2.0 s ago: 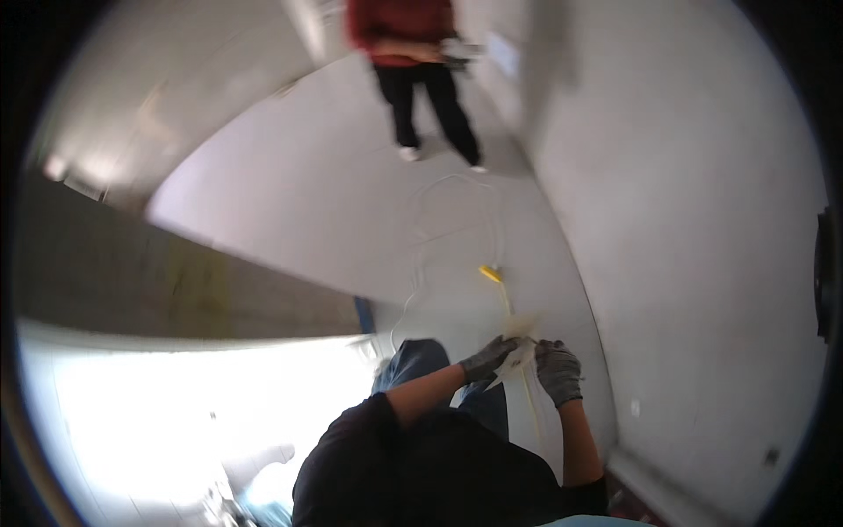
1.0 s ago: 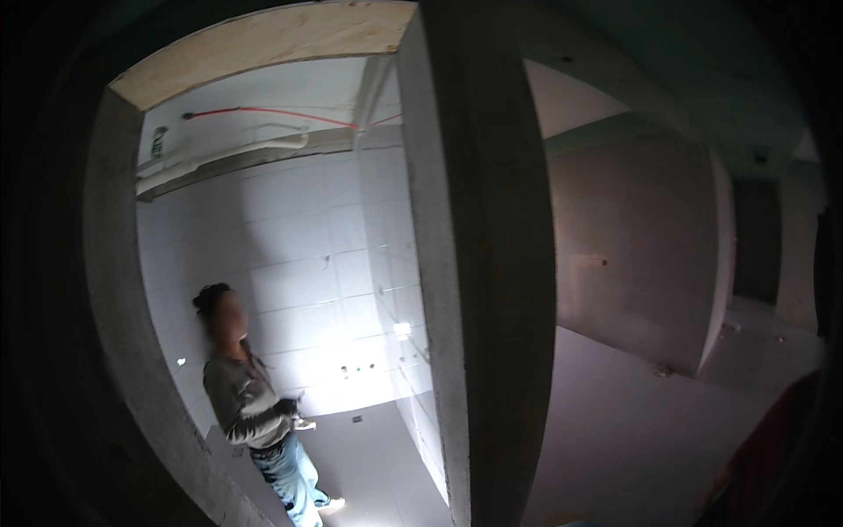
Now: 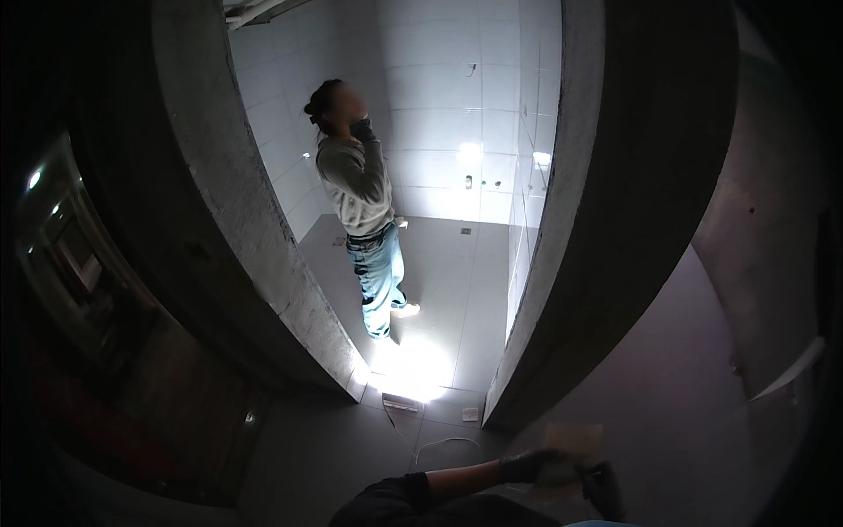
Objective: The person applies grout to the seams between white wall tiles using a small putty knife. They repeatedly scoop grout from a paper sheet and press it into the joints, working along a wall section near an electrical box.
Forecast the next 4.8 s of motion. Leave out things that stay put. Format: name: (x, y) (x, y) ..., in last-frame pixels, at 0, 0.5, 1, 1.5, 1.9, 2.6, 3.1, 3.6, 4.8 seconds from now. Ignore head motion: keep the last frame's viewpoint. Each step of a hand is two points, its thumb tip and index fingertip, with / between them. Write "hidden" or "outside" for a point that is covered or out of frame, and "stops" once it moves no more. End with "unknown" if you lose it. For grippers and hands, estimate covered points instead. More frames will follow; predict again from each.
cream paper sheet: (569, 455) (535, 460) (471, 442) (435, 418) (460, 433) (498, 451) (533, 474) (641, 488) (703, 336)
narrow metal putty knife: hidden hidden hidden (466, 436) (523, 481) (517, 465) (584, 485) (664, 491) (716, 344)
left hand: (563, 454)/(581, 461) (533, 460)/(553, 465) (461, 445)/(484, 444) (418, 413)/(447, 424) (447, 430)/(471, 439) (485, 444)/(502, 453) (527, 450)/(538, 462) (639, 460)/(642, 474) (699, 324)/(700, 334)
right hand: (583, 475)/(587, 476) (559, 475)/(564, 476) (534, 460)/(526, 458) (464, 436)/(474, 432) (520, 487)/(525, 486) (511, 468)/(516, 461) (584, 488)/(569, 487) (657, 490)/(654, 484) (713, 342)/(708, 344)

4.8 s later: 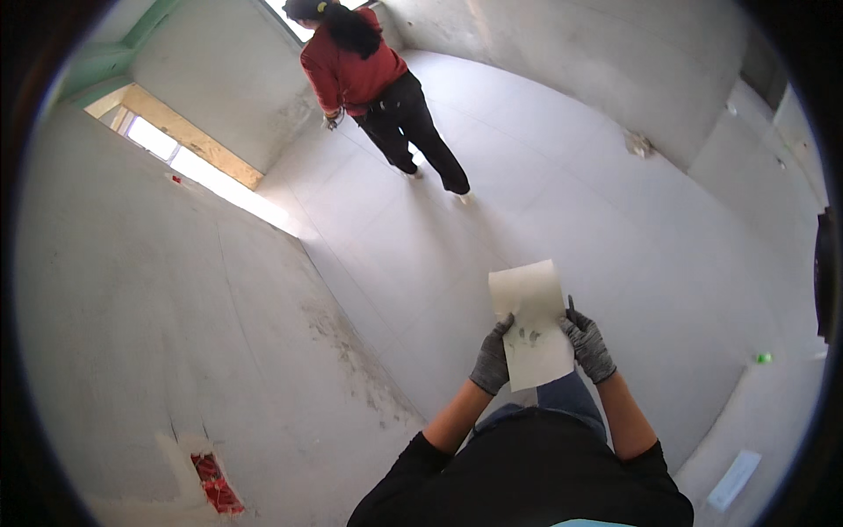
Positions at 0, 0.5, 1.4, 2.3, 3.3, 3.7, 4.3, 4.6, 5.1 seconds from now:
cream paper sheet: (532, 324) (422, 197) (322, 156) (302, 175) (296, 165) (295, 173) (295, 179) (294, 178) (291, 172)
narrow metal putty knife: (572, 308) (449, 165) hidden (373, 132) hidden hidden hidden hidden (341, 139)
left hand: (506, 318)/(527, 313) (403, 200)/(418, 198) (308, 161)/(319, 160) (291, 178)/(298, 179) (286, 171)/(292, 173) (286, 177)/(293, 180) (286, 184)/(292, 186) (285, 183)/(291, 185) (283, 176)/(289, 179)
right hand: (561, 321)/(554, 318) (446, 173)/(442, 178) (332, 141)/(332, 144) (370, 132)/(379, 132) (336, 134)/(344, 133) (342, 143)/(348, 142) stops

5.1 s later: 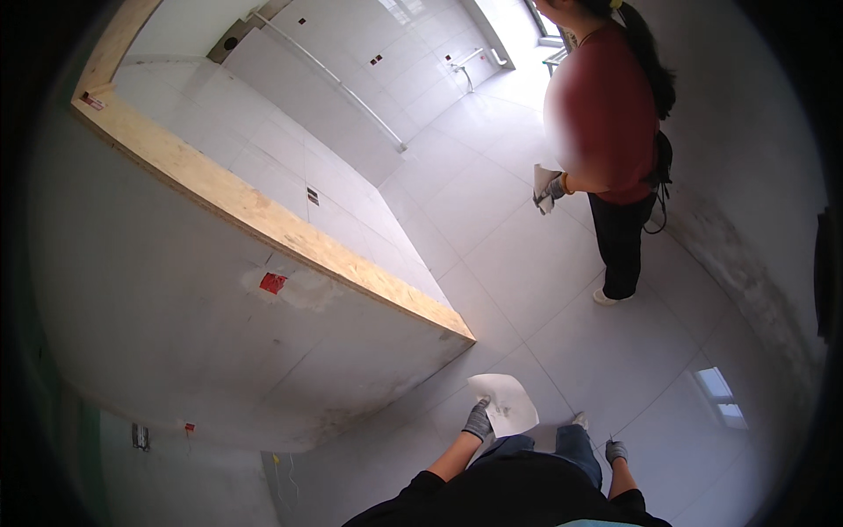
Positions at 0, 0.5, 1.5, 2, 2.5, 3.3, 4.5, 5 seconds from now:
cream paper sheet: (506, 402) (514, 392) (534, 319) (538, 299) (533, 268) (434, 201) (426, 219) (427, 219)
narrow metal putty knife: (611, 441) (624, 431) (651, 342) (658, 299) (642, 262) (448, 165) hidden (327, 178)
left hand: (489, 395)/(498, 393) (496, 383)/(507, 383) (515, 314)/(524, 314) (520, 298)/(528, 295) (509, 268)/(517, 266) (414, 205)/(425, 208) (412, 225)/(423, 231) (415, 226)/(423, 230)
right hand: (607, 441)/(610, 448) (618, 432)/(623, 439) (640, 331)/(646, 340) (654, 299)/(661, 308) (634, 263)/(641, 269) (442, 164)/(445, 169) (334, 176)/(336, 178) (323, 177)/(326, 181)

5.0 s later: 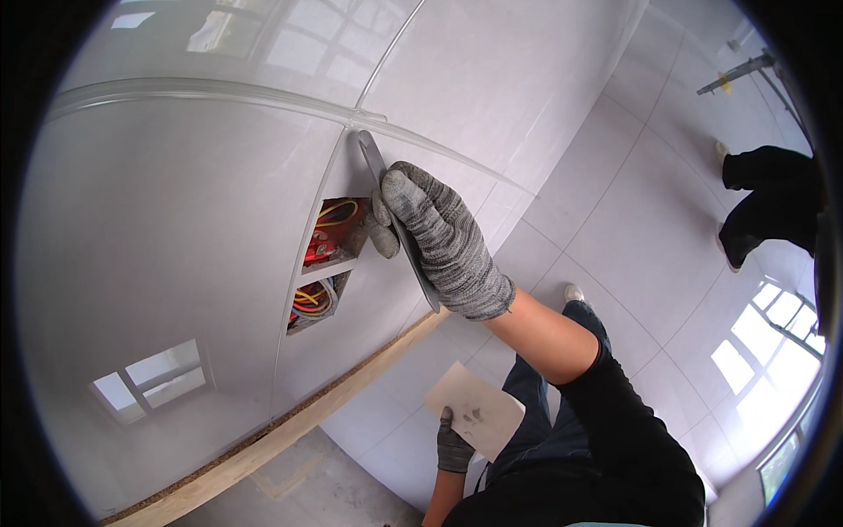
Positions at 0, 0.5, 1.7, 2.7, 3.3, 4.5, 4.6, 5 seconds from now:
narrow metal putty knife: (398, 221) (381, 221) (363, 223) (380, 222) (379, 217) (368, 224) (369, 224) (365, 239)
left hand: (445, 412)/(460, 397) (449, 409)/(465, 396) (451, 402)/(469, 389) (449, 396)/(467, 384) (436, 400)/(454, 386) stops
right hand: (392, 174)/(382, 224) (375, 172)/(364, 221) (359, 170)/(344, 219) (368, 166)/(350, 191) (370, 165)/(365, 211) (354, 160)/(350, 210) (354, 161)/(349, 209) (350, 182)/(338, 224)

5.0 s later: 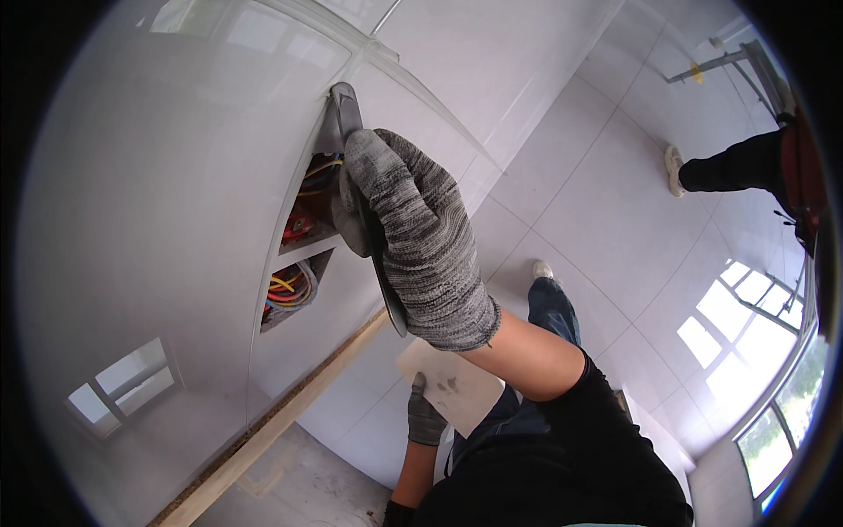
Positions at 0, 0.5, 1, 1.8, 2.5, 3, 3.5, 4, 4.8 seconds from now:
cream paper sheet: (453, 385) (450, 387) (447, 390) (438, 399) (425, 401) (423, 402) (412, 409) (404, 421) (417, 439)
narrow metal putty knife: (369, 209) (356, 240) (341, 275) (317, 329) (305, 362) (298, 379) (289, 400) (285, 419) (285, 435)
left hand: (416, 377)/(435, 364) (416, 381)/(433, 366) (412, 382)/(429, 367) (403, 390)/(422, 375) (394, 397)/(411, 380) (392, 395)/(408, 382) (382, 400)/(401, 388) (374, 407)/(391, 393) (381, 409)/(385, 391)
right hand: (354, 139)/(334, 192) (337, 171)/(329, 217) (319, 216)/(314, 256) (294, 291)/(295, 310) (287, 334)/(295, 345) (277, 355)/(291, 369) (270, 380)/(287, 392) (267, 402)/(283, 411) (270, 421)/(283, 430)

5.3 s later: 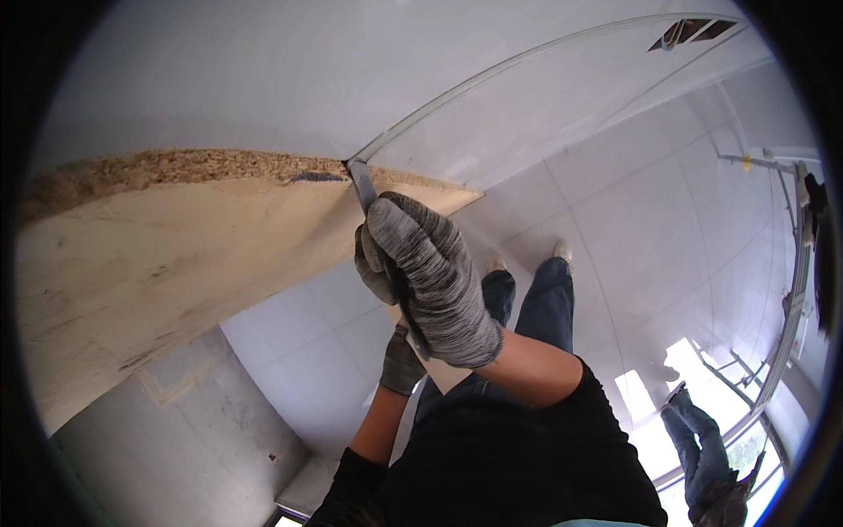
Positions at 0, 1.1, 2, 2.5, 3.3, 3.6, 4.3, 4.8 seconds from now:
cream paper sheet: (439, 368) (441, 308) (476, 349) (476, 345) (475, 320) (462, 323) (424, 320) (452, 309)
narrow metal putty knife: (387, 258) (450, 354) (572, 340) (499, 336) (512, 297) (491, 304) (478, 297) (568, 300)
left hand: (407, 315)/(424, 300) (406, 314)/(429, 295) (431, 341)/(466, 323) (446, 346)/(461, 332) (437, 330)/(450, 312) (427, 326)/(453, 314) (401, 318)/(435, 286) (412, 312)/(447, 277)
right hand: (377, 203)/(378, 254) (453, 365)/(473, 356) (574, 348)/(595, 350) (508, 339)/(529, 324) (519, 298)/(535, 277) (498, 311)/(518, 295) (486, 316)/(501, 282) (564, 315)/(571, 305)

